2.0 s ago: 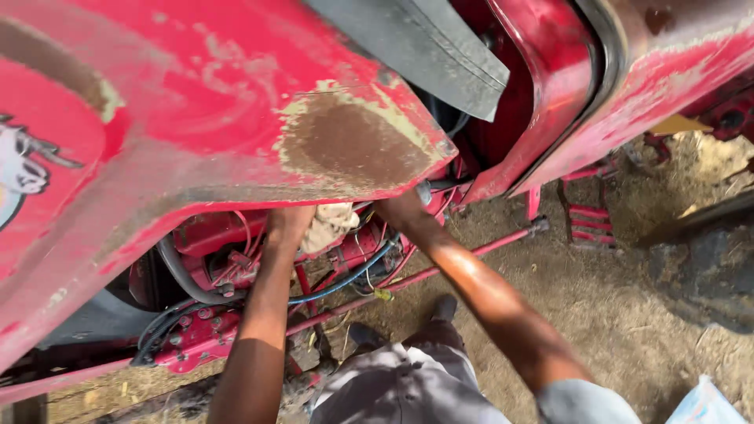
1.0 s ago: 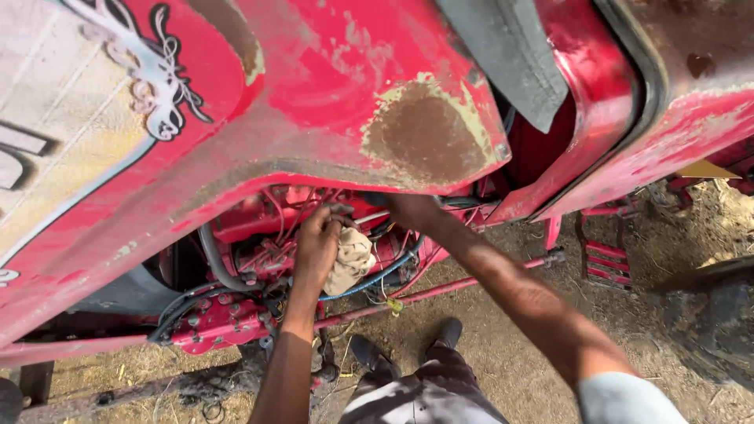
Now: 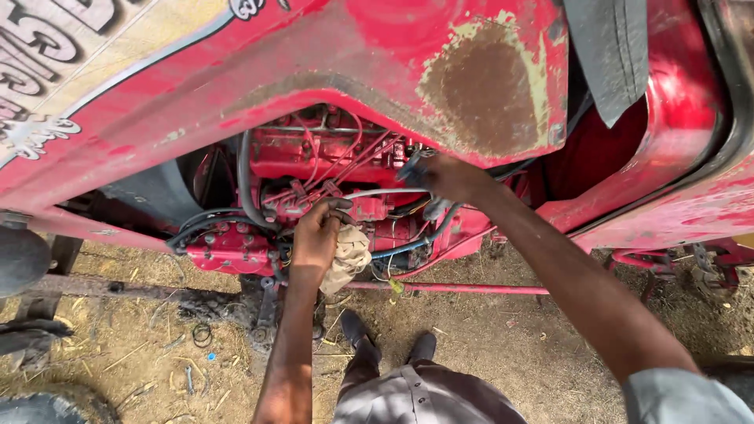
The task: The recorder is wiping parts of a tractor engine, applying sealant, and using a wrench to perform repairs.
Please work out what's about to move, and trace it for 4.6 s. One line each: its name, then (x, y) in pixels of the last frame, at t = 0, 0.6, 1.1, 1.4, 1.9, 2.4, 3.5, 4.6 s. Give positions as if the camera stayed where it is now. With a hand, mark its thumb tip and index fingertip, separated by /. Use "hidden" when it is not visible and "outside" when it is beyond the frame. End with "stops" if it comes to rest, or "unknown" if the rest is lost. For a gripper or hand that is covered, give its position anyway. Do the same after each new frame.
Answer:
beige rag: (348, 256) (363, 260) (378, 260) (383, 258) (399, 257) (383, 259) (389, 263) (397, 264)
dark blue patterned rag: (416, 173) (417, 179) (440, 185) (441, 202) (442, 230) hidden (425, 208) (429, 225)
left hand: (333, 219)/(347, 206) (354, 226)/(369, 213) (368, 226)/(384, 213) (374, 223)/(390, 212) (393, 223)/(408, 211) (376, 223)/(393, 213) (381, 225)/(396, 217) (392, 232)/(405, 222)
right hand: (417, 184)/(407, 174) (423, 176)/(415, 168) (391, 190)/(387, 159) (416, 185)/(429, 162) (415, 188)/(422, 160) (444, 194)/(445, 188) (424, 174)/(422, 149) (403, 184)/(402, 161)

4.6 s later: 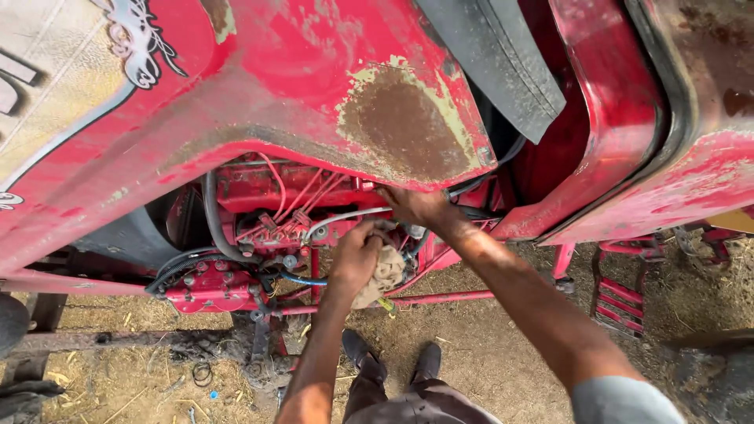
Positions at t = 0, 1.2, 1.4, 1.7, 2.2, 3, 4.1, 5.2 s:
beige rag: (384, 272) (378, 271) (381, 268) (375, 274) (365, 271) (362, 275) (626, 329) outside
dark blue patterned rag: (412, 230) (412, 228) (433, 240) (417, 244) (385, 229) (375, 223) outside outside
left hand: (376, 241)/(388, 229) (366, 239)/(381, 228) (371, 236)/(380, 223) (366, 237)/(379, 227) (350, 238)/(361, 225) (350, 239)/(360, 228) (643, 302)/(636, 301) outside
right hand: (382, 192)/(379, 169) (410, 191)/(405, 178) (419, 203)/(410, 199) (407, 201)/(401, 193) (385, 198)/(374, 173) (382, 207)/(375, 198) (683, 345)/(662, 329) outside

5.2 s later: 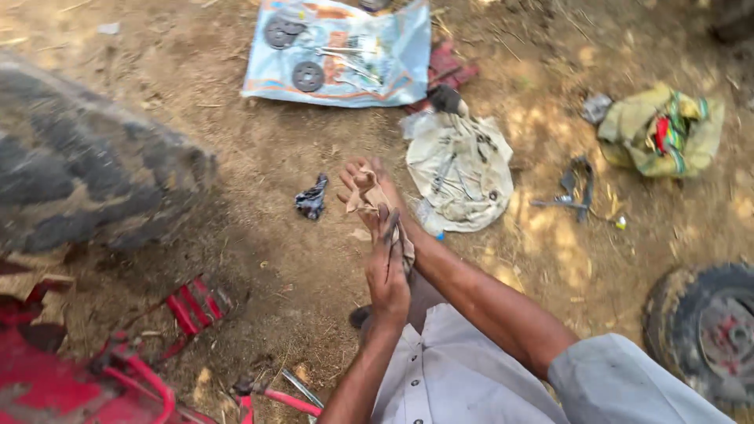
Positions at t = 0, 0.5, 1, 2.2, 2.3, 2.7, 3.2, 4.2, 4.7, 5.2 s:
beige rag: (379, 212) (420, 261) (383, 269) (320, 192) (319, 192) (317, 196) (315, 226) outside outside outside
silver open-ended wrench: hidden hidden hidden (354, 168) (354, 168) (345, 168) (316, 184) outside hidden hidden
left hand: (374, 236)/(374, 213) (398, 239)/(401, 225) (393, 278)/(386, 268) (305, 187)/(315, 186) (306, 186)/(315, 185) (304, 195)/(311, 191) (305, 225)/(301, 225) outside outside unknown
right hand: (366, 171)/(345, 172) (409, 222)/(398, 224) (372, 207)/(363, 198) (361, 173)/(362, 168) (358, 169)/(359, 161) (344, 164)/(342, 160) (317, 184)/(311, 180) outside unknown

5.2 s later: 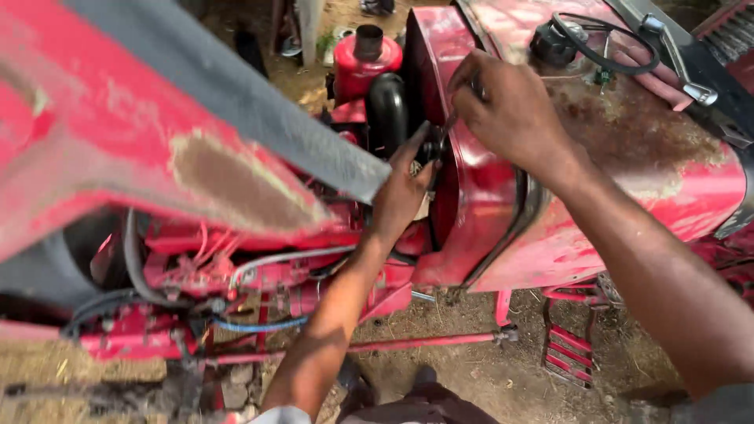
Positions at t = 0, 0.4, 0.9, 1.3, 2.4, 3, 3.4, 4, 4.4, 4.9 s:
beige rag: (421, 200) (424, 183) (436, 171) (435, 166) (423, 164) (436, 171) (440, 162) (435, 154) (432, 148) (442, 113)
silver open-ended wrench: (452, 118) (451, 134) (474, 129) (481, 118) (460, 120) (472, 140) (480, 131) (513, 93) (543, 58) outside
left hand: (437, 164)/(424, 124) (440, 154)/(439, 121) (456, 149)/(451, 115) (453, 143)/(443, 110) (444, 149)/(440, 117) (456, 146)/(452, 126) (453, 140)/(455, 126) (451, 139)/(450, 132) (449, 143)/(442, 114) (445, 81)/(436, 43)
right hand: (462, 91)/(462, 91) (454, 140)/(466, 135) (485, 136)/(479, 135) (491, 114)/(474, 120) (471, 134)/(473, 124) (419, 76)/(439, 126) (436, 101)/(452, 130) (452, 104)/(491, 131) (479, 95)/(468, 93) (626, 5)/outside

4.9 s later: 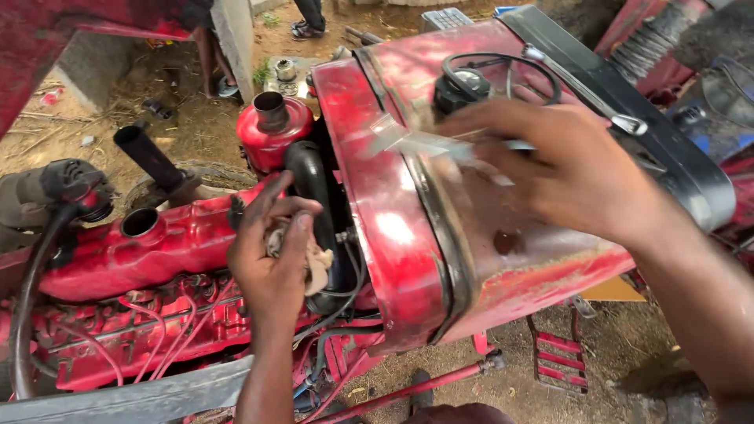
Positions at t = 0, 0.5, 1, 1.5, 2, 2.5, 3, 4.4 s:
beige rag: (309, 259) (478, 349) (321, 347) (312, 259) outside outside outside outside
silver open-ended wrench: (438, 146) (513, 175) (439, 104) stops
left hand: (309, 219)/(288, 181) (511, 299)/(515, 275) (318, 341)/(319, 321) (293, 232)/(298, 223) outside outside outside outside
right hand: (472, 156)/(448, 134) (555, 216)/(565, 205) (382, 398)/(361, 381) outside/(346, 423) outside outside outside outside

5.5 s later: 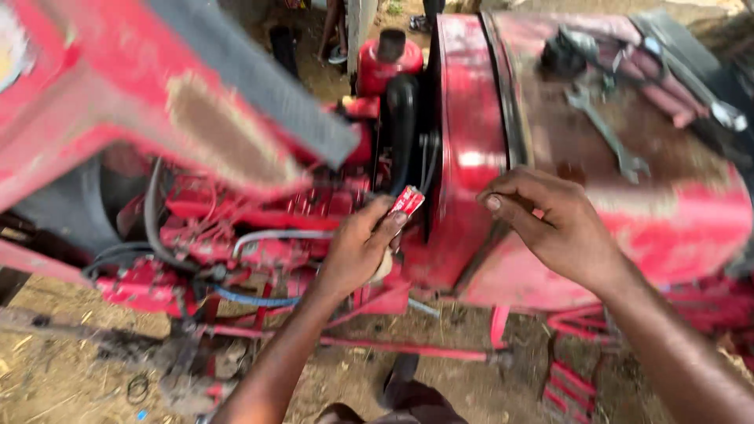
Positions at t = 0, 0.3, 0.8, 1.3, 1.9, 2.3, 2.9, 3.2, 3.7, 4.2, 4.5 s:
beige rag: (382, 264) (378, 199) (372, 159) (373, 158) (368, 157) (338, 142) (340, 145) (338, 161) (357, 191) (366, 179) (375, 169)
red and white sealant tube: (406, 203) (406, 150) (408, 122) (413, 123) (410, 128) (378, 115) (380, 114) (375, 123) (377, 159) (407, 140) (413, 129)
left hand: (400, 216)/(402, 217) (406, 154)/(399, 163) (409, 118)/(402, 137) (411, 121)/(397, 139) (409, 126)/(393, 140) (379, 110)/(369, 132) (375, 110)/(373, 133) (371, 119)/(372, 141) (375, 156)/(379, 172) (405, 141)/(401, 148) (413, 129)/(402, 139)
right hand: (495, 200)/(486, 196) (457, 99)/(446, 93) (425, 113)/(411, 100) (417, 136)/(416, 103) (392, 175)/(395, 153) (390, 182)/(396, 157) (383, 178)/(389, 154) (380, 185)/(387, 168) (387, 203)/(394, 181) (399, 192)/(394, 173) (398, 175)/(395, 161)

